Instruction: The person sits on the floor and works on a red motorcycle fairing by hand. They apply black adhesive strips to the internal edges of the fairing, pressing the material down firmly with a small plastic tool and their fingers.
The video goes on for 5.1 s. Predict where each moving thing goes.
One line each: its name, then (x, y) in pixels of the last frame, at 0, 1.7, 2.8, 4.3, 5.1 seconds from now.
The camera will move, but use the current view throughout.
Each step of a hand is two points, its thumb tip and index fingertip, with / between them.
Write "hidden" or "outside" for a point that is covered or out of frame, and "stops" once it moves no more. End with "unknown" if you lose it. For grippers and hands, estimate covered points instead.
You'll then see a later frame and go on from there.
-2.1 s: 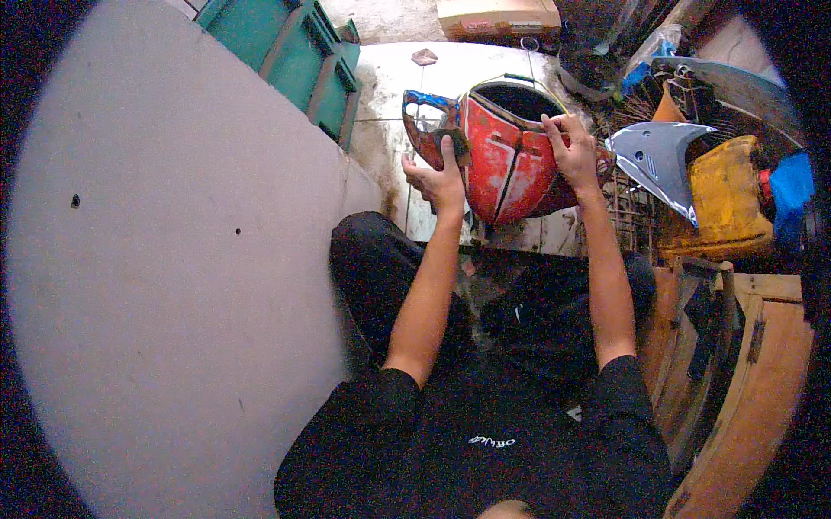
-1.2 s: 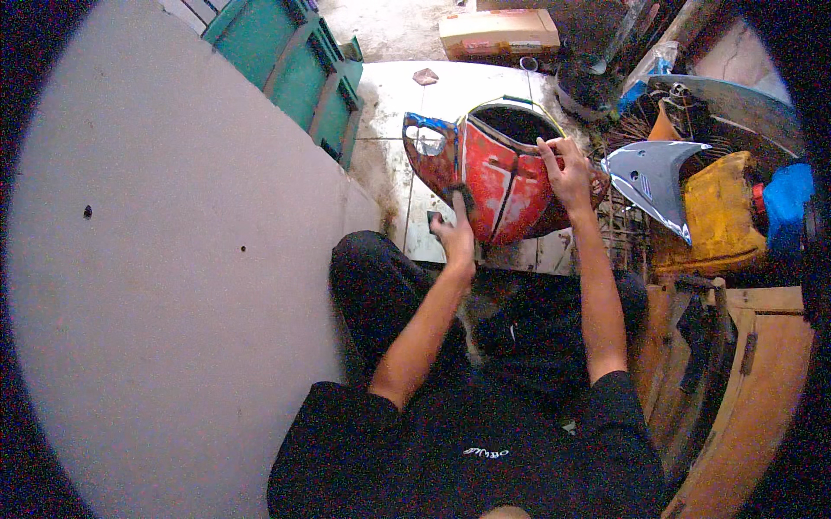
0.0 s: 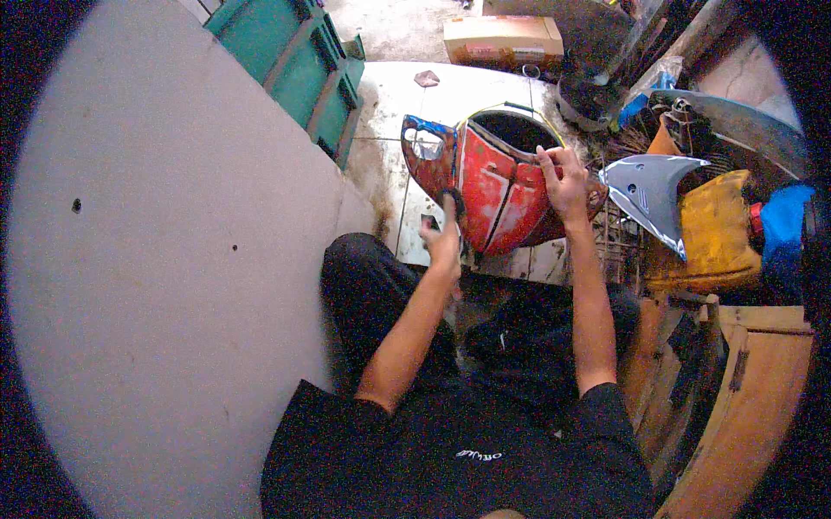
dark sandpaper piece: (451, 204) (411, 151) (444, 157) (441, 150) (428, 146)
left hand: (451, 197)/(427, 219) (413, 150)/(380, 172) (446, 155)/(382, 159) (446, 153)/(386, 150) (435, 151)/(376, 156)

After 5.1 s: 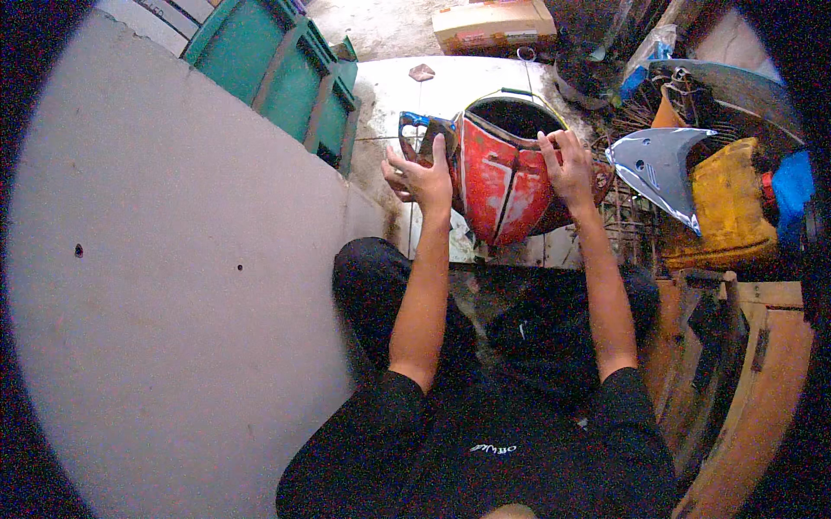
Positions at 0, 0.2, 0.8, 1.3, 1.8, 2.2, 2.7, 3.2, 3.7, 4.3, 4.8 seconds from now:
dark sandpaper piece: (438, 140) (450, 168) (447, 148) (448, 171) (440, 141) (438, 137) (443, 143) (447, 143) (447, 134) (446, 117) (461, 177)
left hand: (445, 145)/(386, 154) (453, 161)/(388, 167) (455, 149)/(411, 160) (452, 162)/(403, 173) (451, 143)/(399, 160) (441, 146)/(387, 167) (448, 144)/(386, 158) (456, 139)/(387, 149) (450, 130)/(382, 141) (455, 116)/(384, 132) (464, 172)/(390, 174)

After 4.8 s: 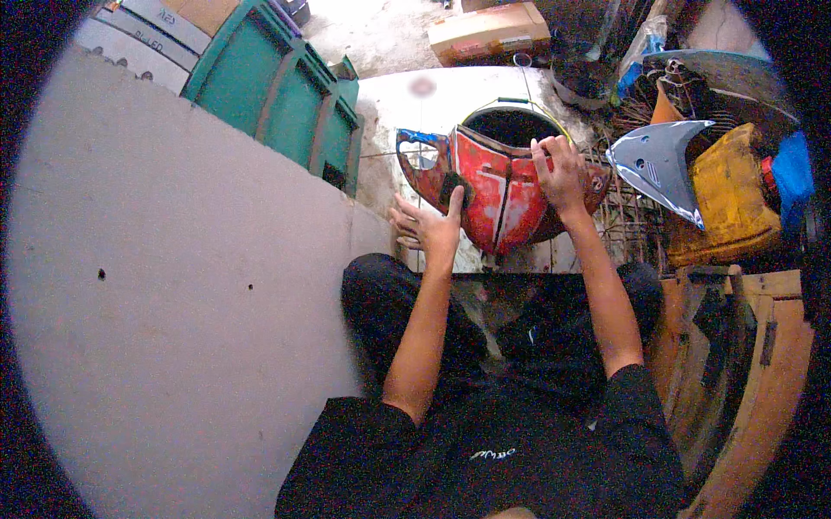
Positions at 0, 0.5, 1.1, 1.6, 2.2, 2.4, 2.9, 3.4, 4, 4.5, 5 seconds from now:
dark sandpaper piece: (456, 189) (466, 179) (456, 144) (475, 166) (481, 160) (446, 144) (507, 183) (467, 157) (460, 159) (513, 194) (471, 165)
left hand: (458, 184)/(387, 191) (474, 175)/(395, 158) (462, 147)/(395, 147) (472, 159)/(401, 154) (483, 162)/(412, 144) (460, 148)/(390, 144) (498, 173)/(425, 140) (476, 159)/(398, 149) (478, 165)/(404, 142) (512, 186)/(456, 143) (478, 171)/(424, 148)
right hand: (533, 143)/(541, 148) (532, 144)/(538, 151) (530, 145)/(539, 151) (532, 145)/(540, 150) (529, 146)/(538, 151) (529, 146)/(538, 150) (530, 159)/(538, 149) (535, 177)/(542, 142) stops

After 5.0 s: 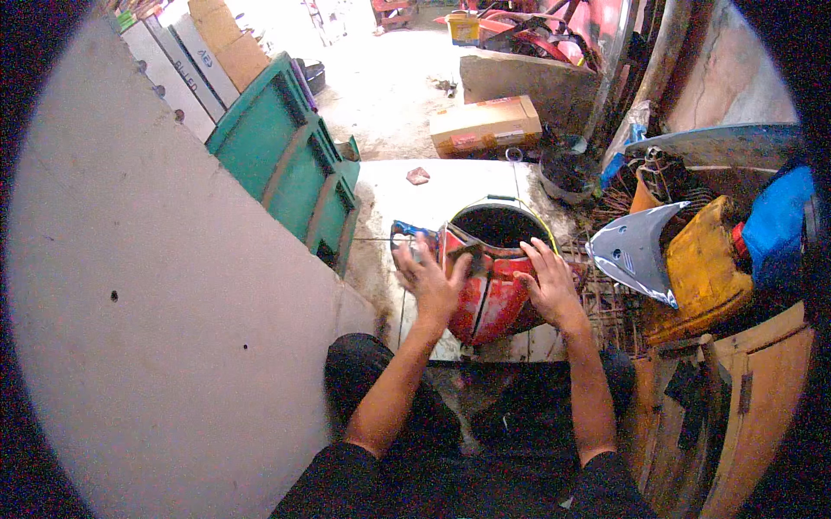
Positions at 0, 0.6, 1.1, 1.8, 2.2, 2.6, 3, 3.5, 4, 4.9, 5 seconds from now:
dark sandpaper piece: (465, 259) (474, 265) (501, 296) (494, 296) (463, 261) (489, 291) (479, 280) (449, 252) (488, 268) (477, 281) (454, 265)
left hand: (471, 266)/(424, 239) (485, 267)/(431, 237) (493, 283)/(446, 245) (485, 276)/(436, 243) (465, 260)/(417, 237) (480, 271)/(434, 240) (477, 275)/(420, 241) (463, 254)/(395, 228) (479, 257)/(413, 227) (476, 280)/(415, 237) (466, 272)/(401, 235)

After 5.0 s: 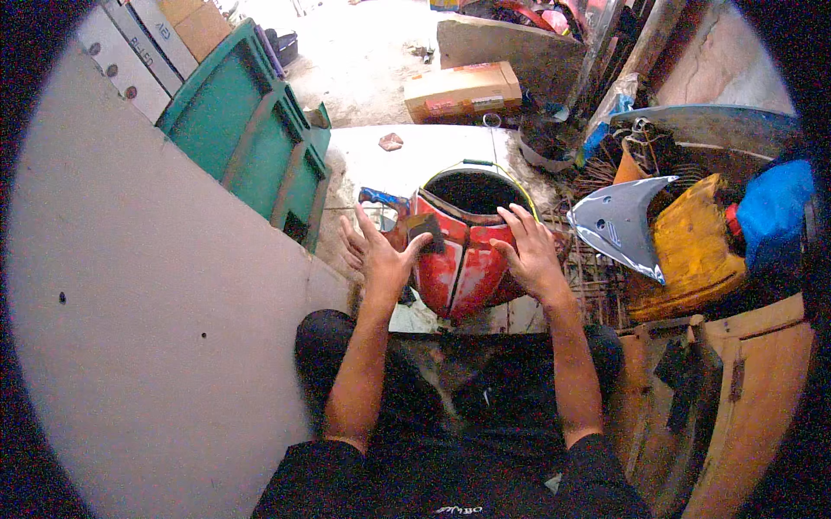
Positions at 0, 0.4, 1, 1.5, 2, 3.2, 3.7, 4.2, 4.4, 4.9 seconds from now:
dark sandpaper piece: (423, 234) (433, 242) (448, 255) (438, 246) (450, 261) (438, 248) (445, 264) (449, 268) (444, 264) (442, 252)

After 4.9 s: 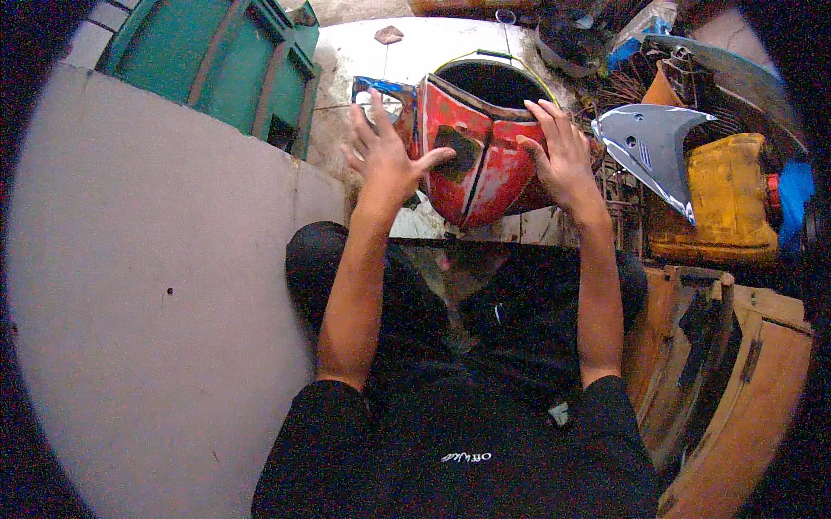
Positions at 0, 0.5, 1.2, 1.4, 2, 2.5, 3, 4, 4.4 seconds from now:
dark sandpaper piece: (454, 152) (450, 151) (455, 158) (443, 153) (450, 149) (443, 157) (426, 189) (471, 157) (434, 137)
left hand: (449, 154)/(359, 93) (448, 152)/(358, 93) (447, 162)/(440, 152) (427, 147)/(419, 144) (437, 138)/(427, 138) (438, 149)/(421, 149) (442, 187)/(392, 175) (469, 163)/(462, 130) (436, 132)/(431, 120)
right hand: (520, 143)/(532, 103) (520, 140)/(530, 101) (515, 142)/(528, 100) (514, 140)/(528, 99) (506, 129)/(527, 100) (509, 125)/(527, 104) (509, 124)/(523, 102) (485, 171)/(486, 137) (481, 151)/(478, 146)

